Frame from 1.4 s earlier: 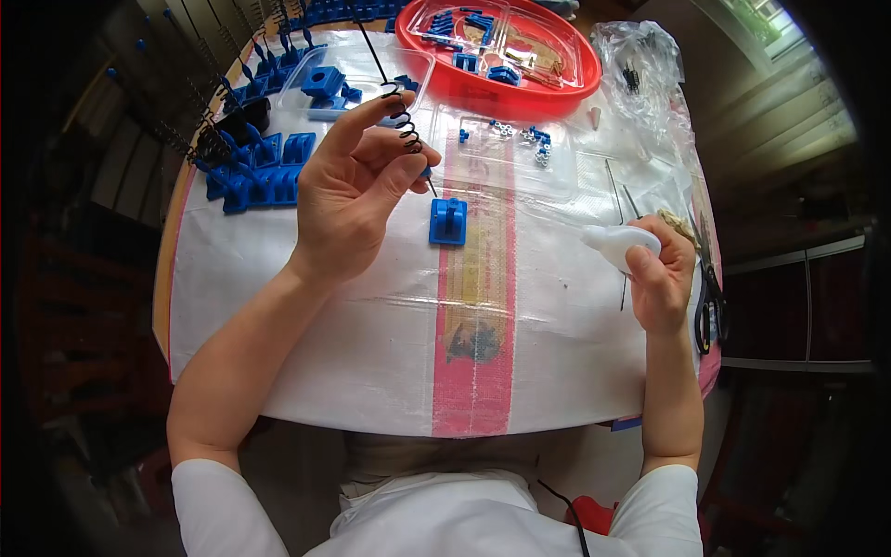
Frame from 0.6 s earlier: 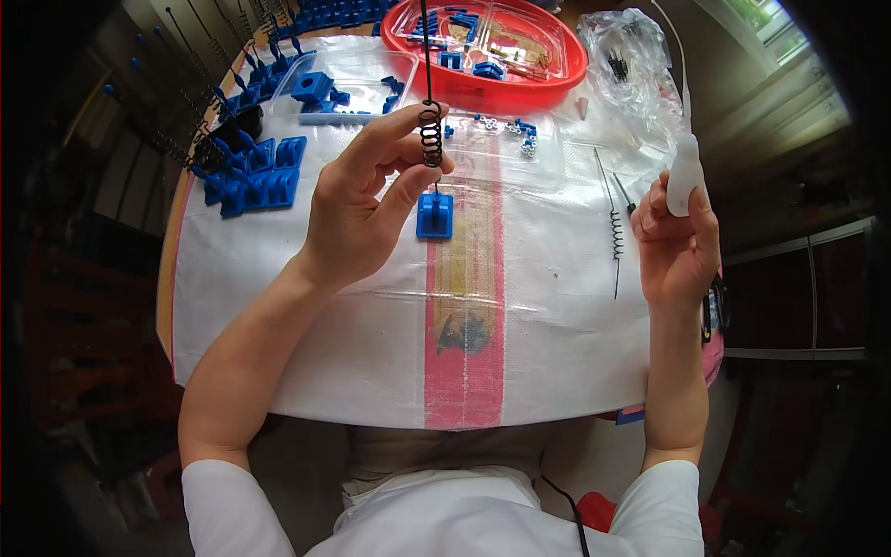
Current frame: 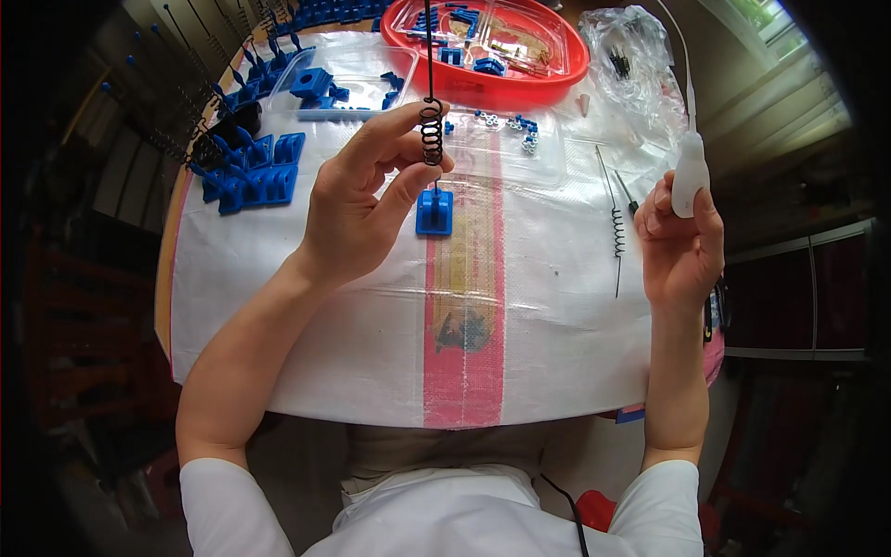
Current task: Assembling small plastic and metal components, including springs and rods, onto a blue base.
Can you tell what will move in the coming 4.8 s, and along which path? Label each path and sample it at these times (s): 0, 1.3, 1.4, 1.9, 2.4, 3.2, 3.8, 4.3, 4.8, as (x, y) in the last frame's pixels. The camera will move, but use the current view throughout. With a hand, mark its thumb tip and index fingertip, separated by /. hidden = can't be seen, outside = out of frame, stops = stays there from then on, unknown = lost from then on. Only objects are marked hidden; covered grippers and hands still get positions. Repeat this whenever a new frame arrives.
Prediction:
black spring antenna on blue base: (432, 132) (439, 140) (441, 141) (434, 143) (430, 144) (434, 145) (435, 157) stops
white glue bottle with long nozzle: (689, 177) (685, 176) (687, 177) (672, 164) (616, 163) (587, 155) stops
left hand: (435, 173)/(435, 105) (436, 177)/(444, 112) (436, 178)/(444, 112) (437, 183)/(441, 120) (433, 182)/(435, 124) stops
right hand: (711, 188)/(666, 175) (705, 188)/(663, 173) (706, 188)/(664, 174) (687, 175)/(662, 165) (597, 170)/(606, 168) (600, 161)/(616, 155) (428, 131)/(428, 113) (427, 131)/(429, 124) (435, 139)/(433, 115)

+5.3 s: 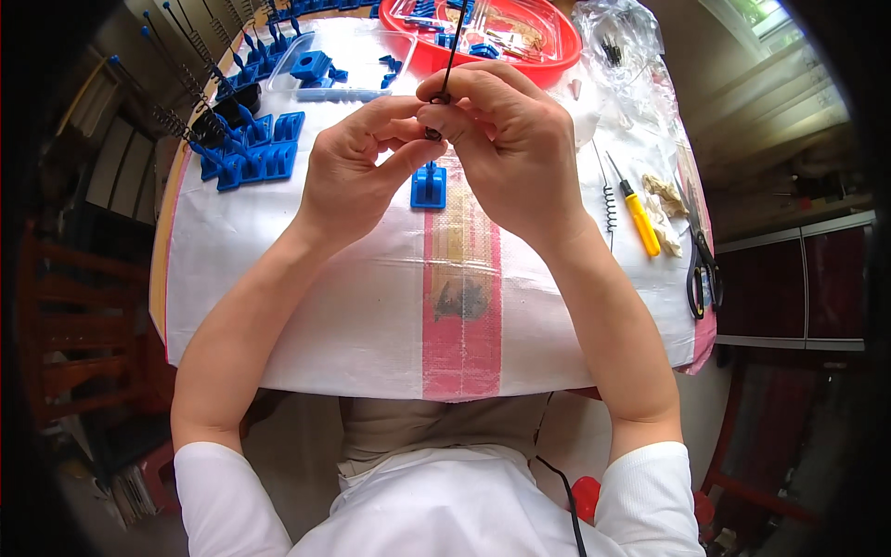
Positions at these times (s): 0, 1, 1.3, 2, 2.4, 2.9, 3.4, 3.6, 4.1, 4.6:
black spring antenna on blue base: (436, 125) (438, 124) (438, 123) (408, 93) (432, 118) (428, 117) (421, 110) (417, 106) (421, 108) (424, 111)
white glue bottle with long nozzle: (580, 129) (580, 129) (580, 129) (580, 129) (580, 129) (580, 129) (580, 129) (580, 129) (581, 129) (608, 140)
left hand: (435, 151)/(436, 108) (442, 147)/(449, 118) (443, 147)/(448, 119) (421, 124)/(421, 95) (436, 151)/(442, 119) (427, 156)/(436, 118) (421, 144)/(433, 120) (417, 140)/(428, 114) (419, 144)/(426, 112) (423, 144)/(430, 114)
right hand: (431, 111)/(434, 92) (440, 112)/(439, 98) (434, 115)/(439, 96) (444, 181)/(448, 152) (435, 175)/(434, 153) (430, 181)/(434, 165) (502, 147)/(512, 132) (626, 127)/(632, 132) (573, 134)/(593, 126) (600, 142)/(608, 143)

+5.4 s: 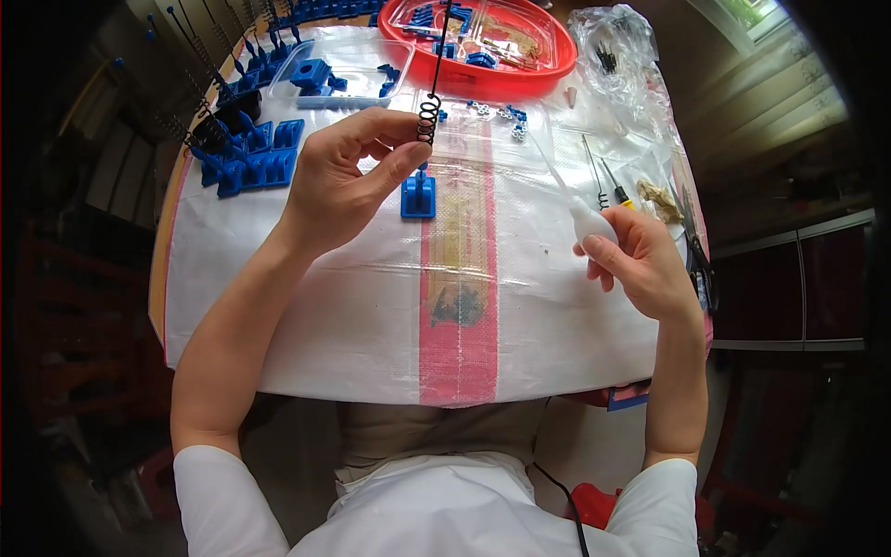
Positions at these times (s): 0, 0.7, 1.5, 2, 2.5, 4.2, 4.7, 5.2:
white glue bottle with long nozzle: (592, 228) (606, 245) (583, 242) (579, 240) (579, 240) (641, 251) (662, 156) (585, 122)
right hand: (587, 239)/(585, 242) (607, 258)/(603, 258) (585, 256)/(587, 258) (583, 253)/(583, 254) (583, 251)/(582, 253) (647, 264)/(633, 248) (654, 162)/(644, 153) (572, 132)/(585, 132)

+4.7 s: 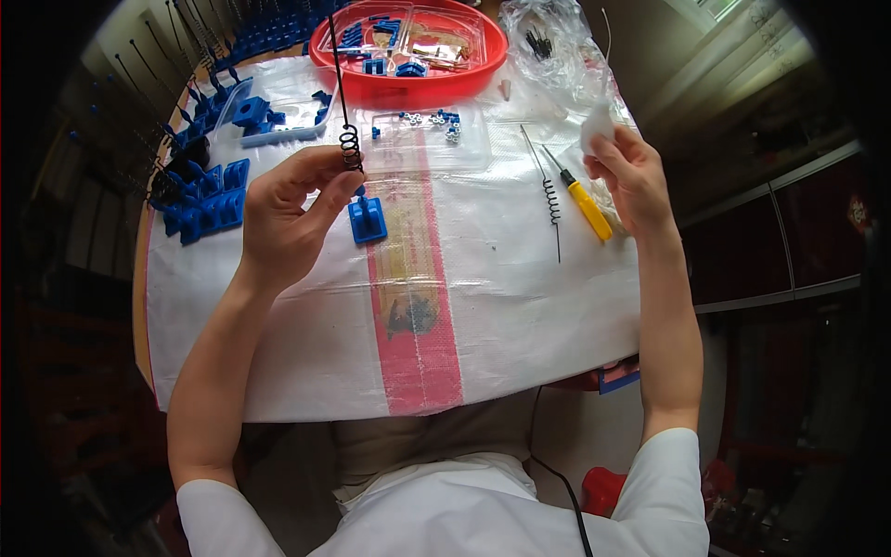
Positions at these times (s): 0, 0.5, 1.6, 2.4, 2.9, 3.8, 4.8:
black spring antenna on blue base: (351, 149) (349, 151) (359, 149) (360, 148) (366, 151) stops
white glue bottle with long nozzle: (597, 131) (518, 112) (502, 124) stops
black coiled spring rod: (551, 202) (551, 202) (550, 205) (523, 189) (504, 219) (506, 198) (499, 192)
right hand: (594, 139)/(584, 132) (509, 125)/(524, 122) (569, 194)/(559, 186) (463, 192)/(465, 178) (444, 218)/(442, 201) (448, 203)/(452, 192) (444, 199)/(447, 189)

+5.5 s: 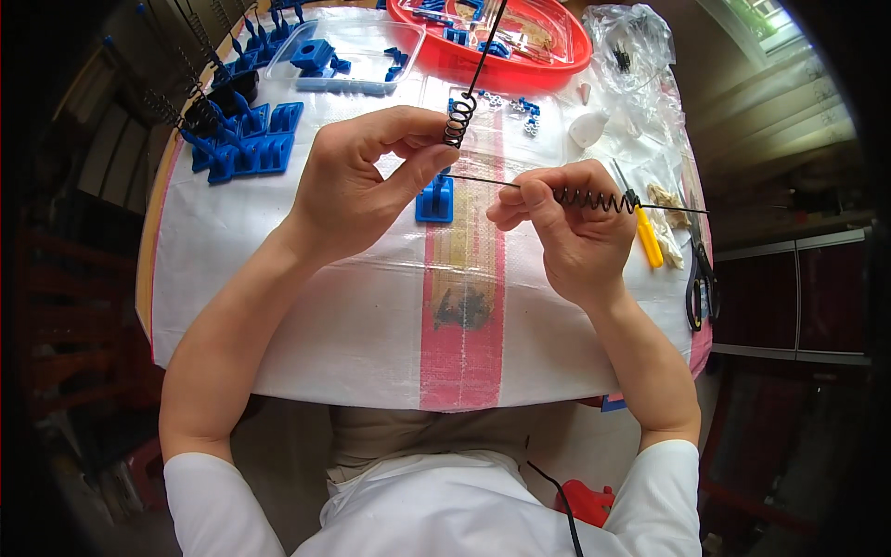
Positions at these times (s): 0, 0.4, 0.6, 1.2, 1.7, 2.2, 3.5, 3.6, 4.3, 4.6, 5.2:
black coiled spring rod: (597, 201) (604, 202) (607, 208) (605, 210) (604, 211) (599, 225) (605, 231) (607, 232) (597, 232) (597, 232) (724, 258)

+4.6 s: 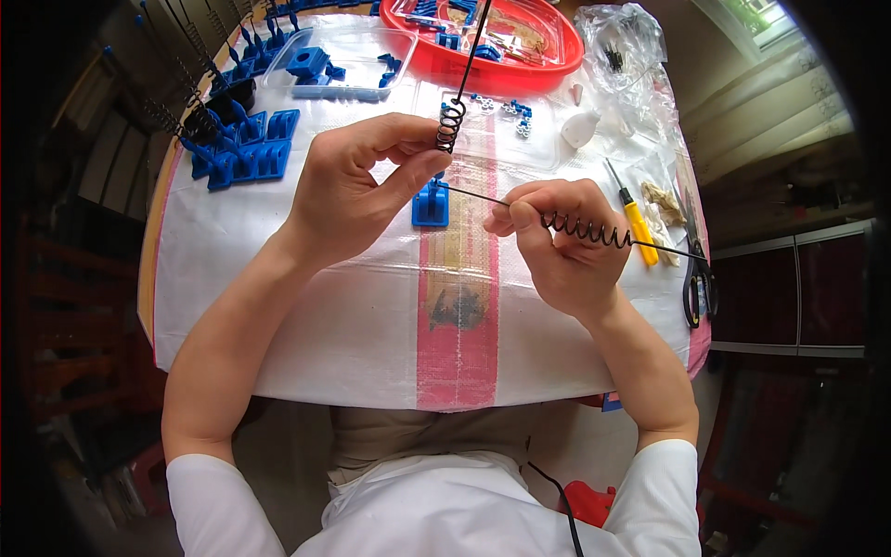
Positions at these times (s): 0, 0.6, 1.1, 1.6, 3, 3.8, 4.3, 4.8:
black spring antenna on blue base: (446, 126) (442, 127) (433, 126) (429, 127) (442, 131) (436, 138) (442, 148) (449, 153)
black coiled spring rod: (588, 230) (715, 251) (672, 262) (705, 266) hidden (615, 178) stops
right hand: (511, 214)/(525, 205) (657, 188)/(673, 173) (664, 222)/(658, 215) (688, 235)/(688, 227) (551, 163)/(564, 146) (529, 187)/(541, 180) (521, 190)/(531, 179) (504, 188)/(506, 166)

